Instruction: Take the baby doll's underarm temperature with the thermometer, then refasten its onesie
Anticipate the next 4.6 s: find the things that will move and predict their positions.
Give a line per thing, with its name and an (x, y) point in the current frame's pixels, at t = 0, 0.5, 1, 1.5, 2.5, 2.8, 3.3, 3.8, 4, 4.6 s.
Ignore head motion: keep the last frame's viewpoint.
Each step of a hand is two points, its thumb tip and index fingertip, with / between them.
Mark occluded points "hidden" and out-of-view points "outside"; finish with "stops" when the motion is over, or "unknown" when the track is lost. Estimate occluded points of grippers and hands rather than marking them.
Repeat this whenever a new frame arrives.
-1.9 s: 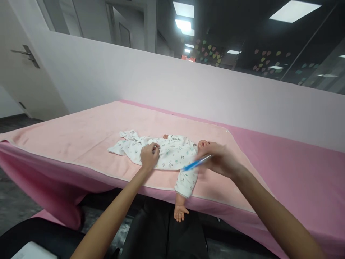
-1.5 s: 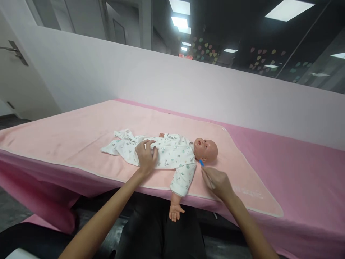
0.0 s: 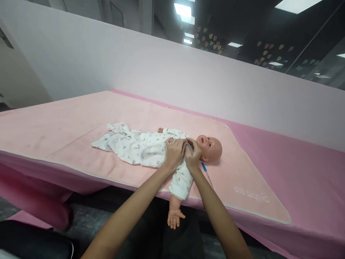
left hand: (185, 144)/(187, 143) (184, 143)/(185, 141) (174, 144)/(177, 143) (174, 147)/(176, 145) (175, 146)/(177, 143) (176, 145)/(177, 143) (176, 145)/(177, 142) (175, 145)/(176, 141) stops
right hand: (189, 148)/(185, 140) (190, 146)/(186, 139) (191, 144)/(186, 141) (192, 145)/(186, 143) (180, 145)/(178, 146) stops

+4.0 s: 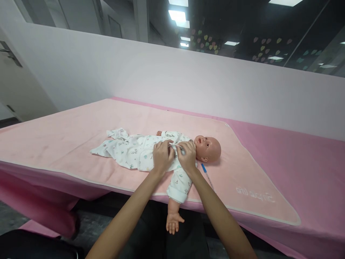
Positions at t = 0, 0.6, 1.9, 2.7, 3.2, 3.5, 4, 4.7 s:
left hand: (171, 147)/(173, 143) (173, 146)/(172, 142) (159, 150)/(158, 148) (159, 151)/(159, 151) (158, 150)/(156, 149) (158, 150)/(155, 152) (132, 148)/(135, 143) (184, 147)/(183, 146)
right hand: (178, 146)/(176, 148) (178, 146)/(176, 148) (179, 147)/(177, 149) (179, 147)/(177, 149) (179, 147)/(177, 148) (179, 147)/(177, 149) (180, 147)/(177, 144) (213, 190)/(214, 187)

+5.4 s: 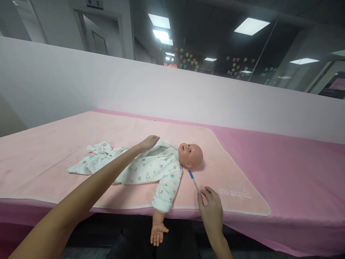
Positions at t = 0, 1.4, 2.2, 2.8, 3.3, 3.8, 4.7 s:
glass thermometer with blue end: (195, 183) (167, 141) hidden hidden hidden hidden hidden
left hand: (162, 136)/(160, 143) (165, 141)/(166, 141) (127, 171)/(134, 172) (161, 144)/(156, 148) (158, 144)/(155, 147) stops
right hand: (200, 193)/(200, 192) (168, 143)/(170, 141) (176, 152)/(173, 154) (193, 143)/(191, 143) (189, 140)/(186, 144) (192, 141)/(192, 136) (193, 142)/(190, 141)

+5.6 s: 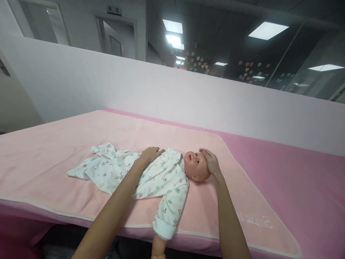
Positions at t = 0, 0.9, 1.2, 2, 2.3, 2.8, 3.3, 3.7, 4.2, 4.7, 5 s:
left hand: (165, 150)/(161, 153) (165, 150)/(161, 154) (165, 150)/(161, 153) (165, 150)/(161, 154) (165, 150)/(161, 154) (165, 150)/(161, 154) (165, 150)/(161, 154) (165, 150)/(161, 154) (164, 149)/(162, 152) (174, 160)/(172, 160) (172, 164)/(170, 166)
right hand: (204, 152)/(199, 150) (203, 152)/(199, 150) (203, 153)/(198, 154) (206, 152)/(208, 143) (204, 153)/(199, 155) (205, 152)/(201, 150) (204, 152)/(199, 154) stops

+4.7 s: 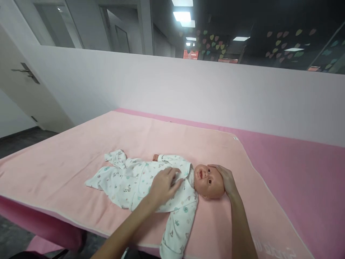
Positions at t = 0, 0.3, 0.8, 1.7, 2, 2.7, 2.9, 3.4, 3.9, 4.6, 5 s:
glass thermometer with blue end: hidden hidden hidden hidden (183, 163) (199, 176) (205, 194) (213, 225) (212, 223) (209, 221) (209, 221)
left hand: (181, 178)/(180, 175) (180, 179)/(178, 179) (180, 174)/(176, 181) (180, 149)/(182, 154) (181, 154)/(180, 160) (171, 196)/(173, 183) (155, 199)/(158, 190) (148, 198)/(151, 191) (140, 193)/(144, 184) (185, 182)/(190, 178) (183, 185)/(189, 175)
right hand: (216, 166)/(209, 168) (215, 166)/(209, 167) (216, 166)/(209, 167) (183, 164)/(181, 162) (195, 166)/(193, 169) (219, 189)/(211, 181) (227, 214)/(218, 200) (222, 243)/(218, 232) (201, 216)/(199, 201) (189, 185)/(186, 182) (189, 183)/(187, 179)

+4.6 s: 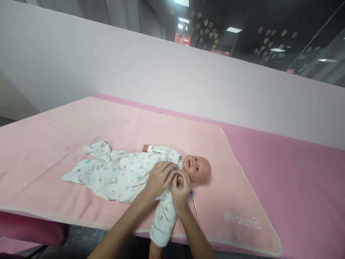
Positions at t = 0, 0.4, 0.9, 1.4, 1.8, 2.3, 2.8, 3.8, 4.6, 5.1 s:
left hand: (174, 173)/(180, 168) (172, 175)/(179, 166) (174, 173)/(178, 166) (173, 172)/(176, 170) (174, 172)/(176, 169) (174, 172)/(176, 170) (174, 172)/(175, 171) (170, 172)/(172, 172) (160, 179)/(162, 171) (158, 181)/(161, 172)
right hand: (178, 176)/(175, 173) (178, 173)/(176, 170) (178, 172)/(176, 171) (178, 172)/(176, 170) (178, 172)/(175, 171) (178, 174)/(175, 172) (179, 174)/(176, 172) (178, 174)/(176, 171) (171, 179)/(165, 172) (164, 178)/(162, 175)

